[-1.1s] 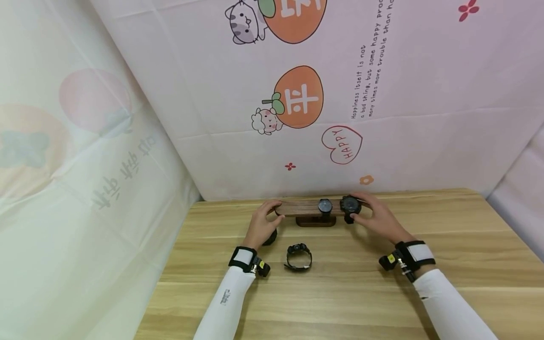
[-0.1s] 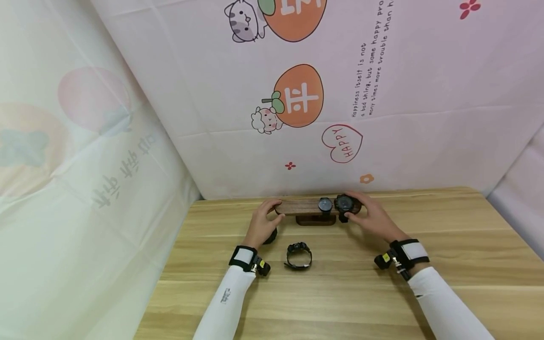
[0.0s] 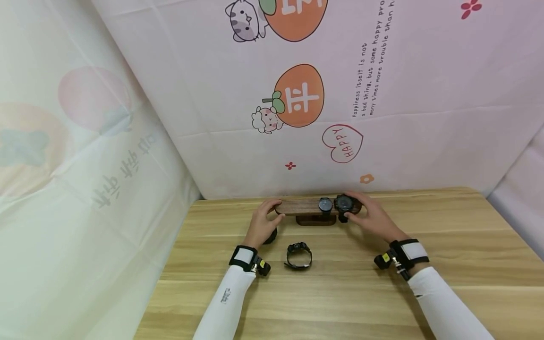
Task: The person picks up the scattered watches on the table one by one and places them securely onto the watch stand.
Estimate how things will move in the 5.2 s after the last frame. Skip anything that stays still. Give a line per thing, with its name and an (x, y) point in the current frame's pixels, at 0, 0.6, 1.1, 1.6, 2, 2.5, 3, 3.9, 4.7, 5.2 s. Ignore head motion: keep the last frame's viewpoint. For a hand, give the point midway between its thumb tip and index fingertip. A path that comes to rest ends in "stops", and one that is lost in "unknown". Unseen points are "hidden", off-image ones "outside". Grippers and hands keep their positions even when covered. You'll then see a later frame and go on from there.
black watch with a shiny face: (298, 252) (298, 252) (298, 252) (298, 252) (298, 252) (298, 252) (298, 252) (298, 252) (302, 252) (312, 254)
left hand: (289, 208) (289, 209) (289, 209) (289, 208) (289, 208) (287, 210) (285, 213) (298, 235) (299, 250) (310, 252)
right hand: (349, 203) (348, 203) (348, 203) (347, 203) (348, 203) (349, 203) (356, 206) (342, 228) (325, 250) (324, 249)

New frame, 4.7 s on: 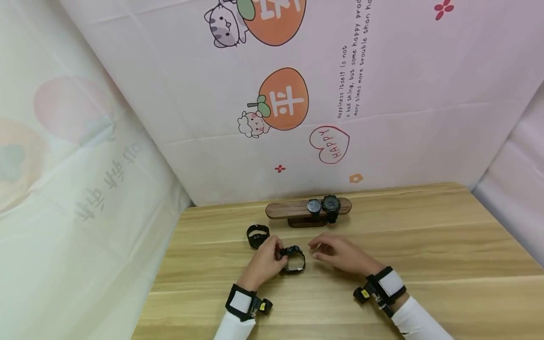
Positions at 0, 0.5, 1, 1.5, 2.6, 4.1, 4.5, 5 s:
black watch with a shiny face: (293, 255) (304, 256) (308, 252) (309, 245) (312, 238) stops
left hand: (291, 253) (301, 254) (305, 249) (306, 247) (310, 240) (312, 239) stops
right hand: (316, 251) (316, 251) (319, 248) (320, 242) stops

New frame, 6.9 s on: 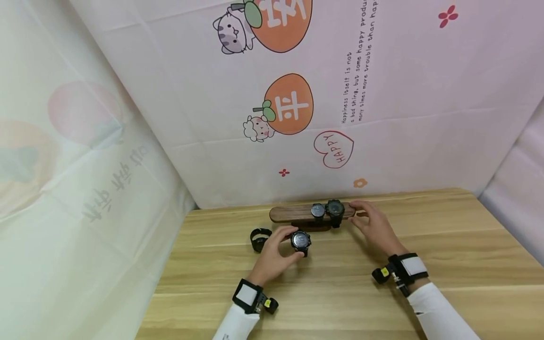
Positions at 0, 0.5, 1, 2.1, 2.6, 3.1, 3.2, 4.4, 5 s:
black watch with a shiny face: (300, 241) (291, 231) (286, 226) (271, 219) (263, 217) (265, 215) (265, 215) (275, 213) (282, 212)
left hand: (306, 241) (296, 233) (292, 228) (276, 220) (269, 217) (270, 215) (270, 215) (281, 213) (287, 213)

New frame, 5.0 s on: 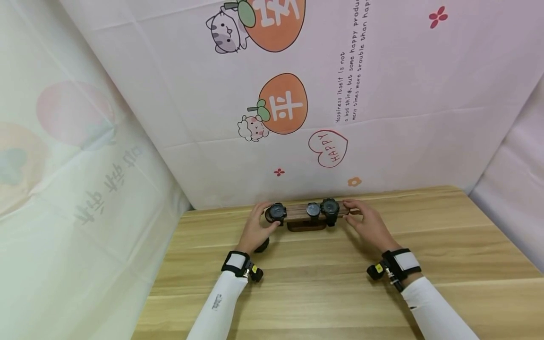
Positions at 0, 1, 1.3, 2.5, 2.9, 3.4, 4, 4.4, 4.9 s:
black watch with a shiny face: (277, 212) (282, 212) (284, 212) (291, 211) (293, 211) stops
left hand: (282, 213) (287, 212) (288, 213) (296, 212) (297, 212) stops

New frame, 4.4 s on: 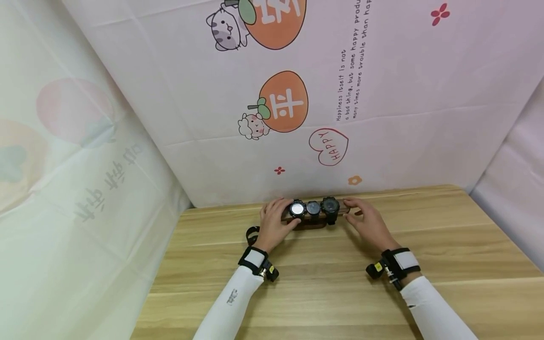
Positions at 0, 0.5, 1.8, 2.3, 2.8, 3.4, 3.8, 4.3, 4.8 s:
black watch with a dark face: (252, 235) (252, 235) (252, 235) (252, 235) (267, 240) (269, 241) (269, 242) (271, 242) (279, 242)
left hand: (302, 210) (301, 209) (283, 224) (271, 230) (265, 237) (266, 240) (267, 240) (270, 239) (277, 238)
right hand: (350, 209) (350, 209) (353, 210) (354, 214) (348, 221) (342, 227) (340, 228) (338, 230) (335, 231)

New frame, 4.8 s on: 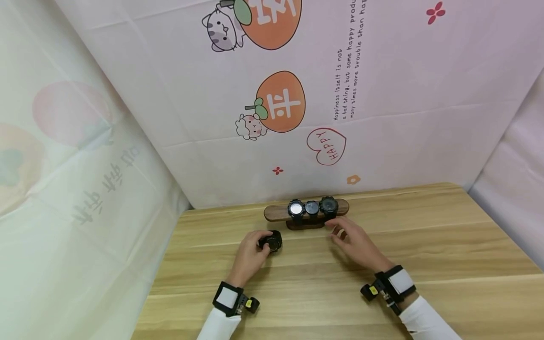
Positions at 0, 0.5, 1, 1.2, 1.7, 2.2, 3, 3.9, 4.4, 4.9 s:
black watch with a dark face: (272, 242) (283, 243) (298, 242) (304, 240) (310, 240) stops
left hand: (276, 239) (287, 236) (301, 233) (308, 233) (313, 231) (314, 232) (309, 233) (308, 233) (309, 236) (311, 239)
right hand: (333, 231) (331, 231) (328, 233) (327, 234) (323, 238) stops

